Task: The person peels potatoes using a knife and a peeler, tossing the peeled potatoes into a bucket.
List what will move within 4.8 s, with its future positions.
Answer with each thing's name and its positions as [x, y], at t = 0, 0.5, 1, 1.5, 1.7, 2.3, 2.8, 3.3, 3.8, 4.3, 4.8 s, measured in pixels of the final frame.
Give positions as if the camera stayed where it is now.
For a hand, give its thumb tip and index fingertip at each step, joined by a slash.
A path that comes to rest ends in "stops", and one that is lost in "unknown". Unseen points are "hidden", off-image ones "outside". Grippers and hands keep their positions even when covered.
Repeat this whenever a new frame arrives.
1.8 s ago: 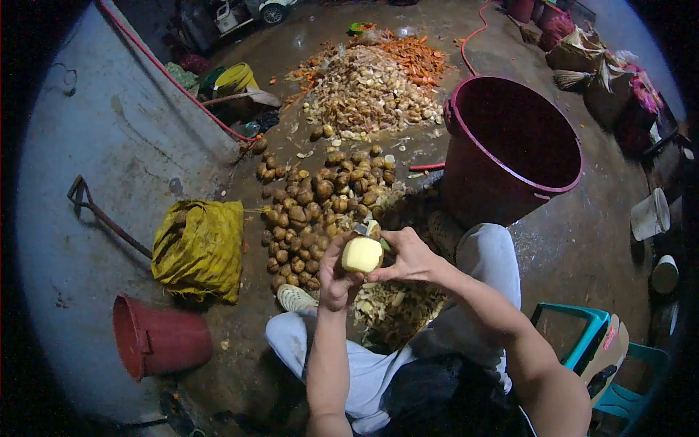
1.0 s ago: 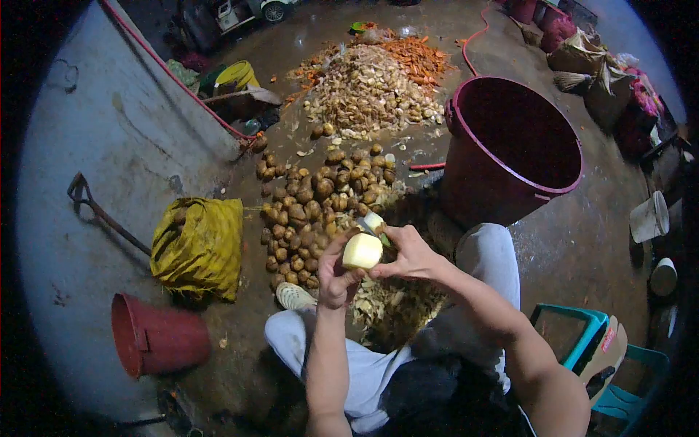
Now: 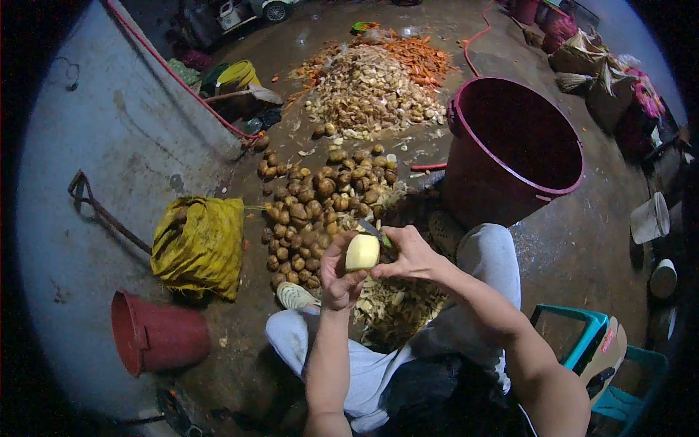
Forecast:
green-handled knife: [377, 234] [379, 245] [378, 232] [373, 257] [378, 237] [376, 243] [379, 235] [379, 246] [377, 235] [373, 256] [378, 241]

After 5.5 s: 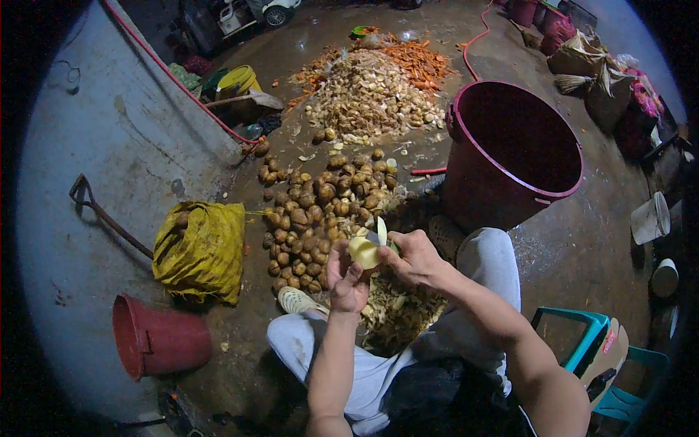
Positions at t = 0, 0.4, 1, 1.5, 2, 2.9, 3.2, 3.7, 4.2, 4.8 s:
large pale potato: [364, 252] [361, 248] [362, 251] [352, 251] [308, 250] [328, 248] [355, 259] [378, 268] [366, 268] [361, 262]
green-handled knife: [378, 239] [385, 230] [379, 232] [376, 219] hidden hidden [407, 196] [400, 202] [421, 177] [425, 177]
yellow-green Y peeler: hidden hidden hidden hidden hidden [391, 226] [386, 241] [383, 254] [388, 226] [387, 224]
left hand: [355, 267]/[348, 240] [374, 265]/[348, 235] [362, 266]/[351, 239] [348, 263]/[338, 240] [311, 261]/[300, 241] [339, 259]/[320, 235] [364, 272]/[350, 245] [384, 282]/[375, 253] [362, 286]/[364, 251] [355, 277]/[354, 243]
right hand: [376, 253]/[390, 253] [391, 224]/[400, 246] [372, 265]/[392, 244] [374, 229]/[387, 239] [402, 283]/[403, 275] [403, 218]/[400, 208] [396, 235]/[397, 216] [393, 242]/[393, 217] [399, 216]/[403, 193] [400, 213]/[407, 190]

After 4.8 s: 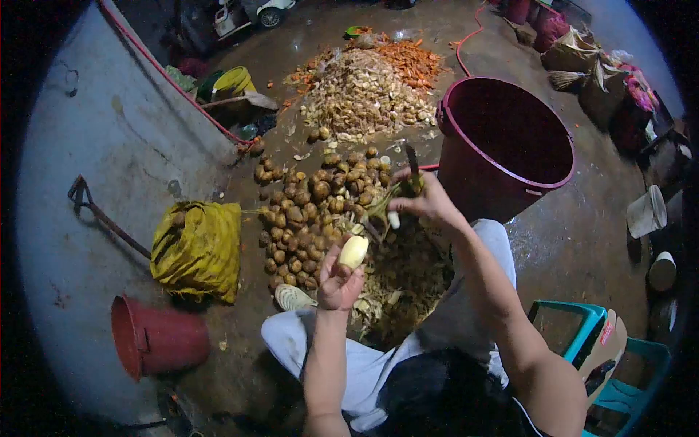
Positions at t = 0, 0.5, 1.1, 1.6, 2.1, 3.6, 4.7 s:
green-handled knife: [414, 169] [407, 174] [406, 174] [397, 190] [402, 190] [399, 195] [405, 178]
yellow-green Y peeler: [378, 215] [372, 219] [370, 221] [365, 242] [365, 239] [366, 247] [373, 223]
left hand: [346, 266]/[346, 235] [350, 269]/[349, 237] [343, 272]/[343, 238] [349, 270]/[341, 236] [342, 269]/[336, 239] [356, 275]/[350, 238] [361, 262]/[350, 246]
right hand: [390, 204]/[397, 182] [384, 212]/[390, 187] [382, 212]/[388, 188] [375, 234]/[378, 207] [377, 231]/[378, 202] [377, 237]/[376, 206] [385, 214]/[389, 186]

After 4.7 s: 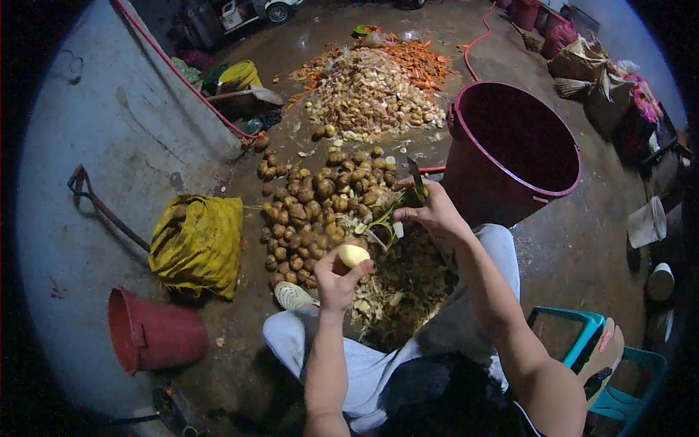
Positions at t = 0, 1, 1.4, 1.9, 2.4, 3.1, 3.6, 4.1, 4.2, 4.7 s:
large pale potato: [354, 256] [380, 267] [365, 257] [368, 257] [362, 257] [369, 251] [367, 256] [407, 240] [444, 206] hidden
green-handled knife: [417, 180] [423, 178] [421, 183] [418, 180] [425, 180] [419, 190] [427, 189] [494, 166] [505, 171] [463, 187]
yellow-green Y peeler: [383, 224] [397, 226] [393, 232] [387, 224] [385, 222] [384, 233] [396, 209] [458, 188] [488, 213] [450, 226]
left hand: [370, 263]/[359, 246] [391, 275]/[383, 256] [379, 268]/[367, 246] [370, 273]/[365, 244] [342, 269]/[361, 245] [362, 259]/[359, 239] [368, 271]/[359, 243] [404, 236]/[409, 233] [442, 203]/[446, 199] [406, 220]/[405, 220]
right hand: [395, 215]/[400, 188] [407, 213]/[410, 185] [399, 214]/[398, 196] [397, 205]/[400, 188] [403, 204]/[406, 187] [396, 215]/[399, 199] [411, 199]/[414, 181] [466, 177]/[466, 165] [483, 193]/[479, 176] [454, 210]/[453, 197]

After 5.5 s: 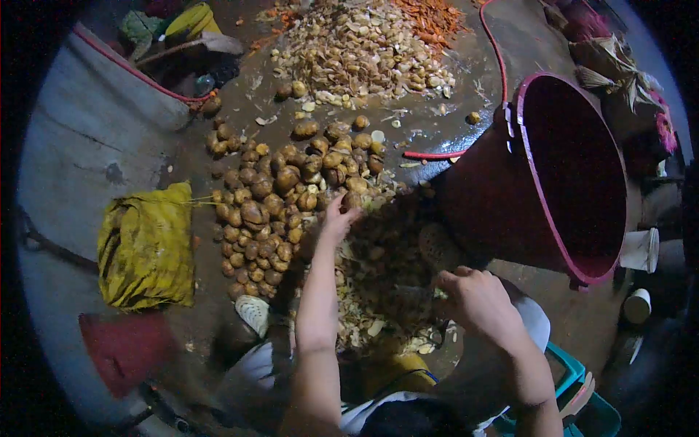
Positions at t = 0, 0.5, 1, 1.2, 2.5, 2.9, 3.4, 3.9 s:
green-handled knife: [421, 291] [374, 333] [385, 323] [370, 370] [365, 336] [356, 382] [357, 342] [363, 360]
small brown potato: [352, 201] [366, 315] [331, 425] [318, 411] [309, 425] [312, 415] [326, 402] [310, 423]
left hand: [360, 211]/[349, 193] [378, 344]/[365, 298] outside/[324, 404] [343, 427]/[308, 393] outside/[301, 393] outside/[294, 389] [327, 428]/[308, 376] outside/[302, 398]
right hand: [447, 304]/[437, 278] [418, 336]/[410, 318] [409, 332]/[393, 317] [388, 370]/[367, 360] [388, 347]/[376, 332] [365, 387]/[353, 377] [366, 362]/[364, 343] [365, 378]/[369, 350]

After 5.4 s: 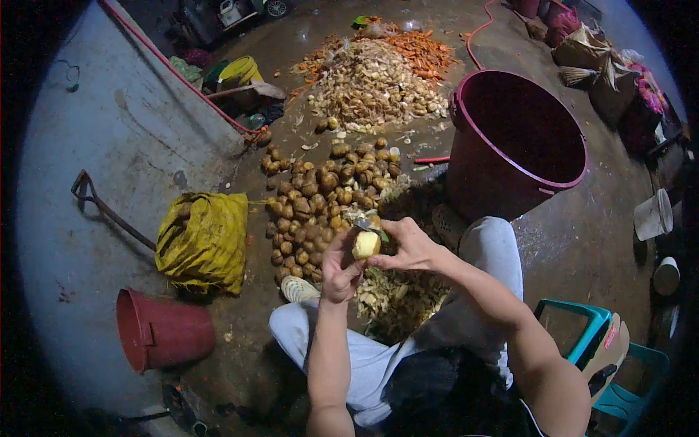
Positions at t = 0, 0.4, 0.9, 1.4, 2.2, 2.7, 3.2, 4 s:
green-handled knife: [372, 228] [362, 249] [372, 232] [373, 229] [373, 226] [367, 243] [374, 229] [363, 249]
left hand: [366, 259]/[357, 228] [366, 254]/[350, 226] [364, 258]/[351, 229] [361, 254]/[342, 229] [362, 258]/[350, 230] [360, 254]/[350, 231] [370, 260]/[360, 230] [371, 256]/[356, 229]
right hand: [369, 263]/[380, 236] [367, 262]/[388, 243] [371, 263]/[381, 237] [370, 250]/[382, 236] [371, 258]/[379, 234] [368, 255]/[379, 233] [372, 261]/[387, 243] [371, 255]/[394, 244]

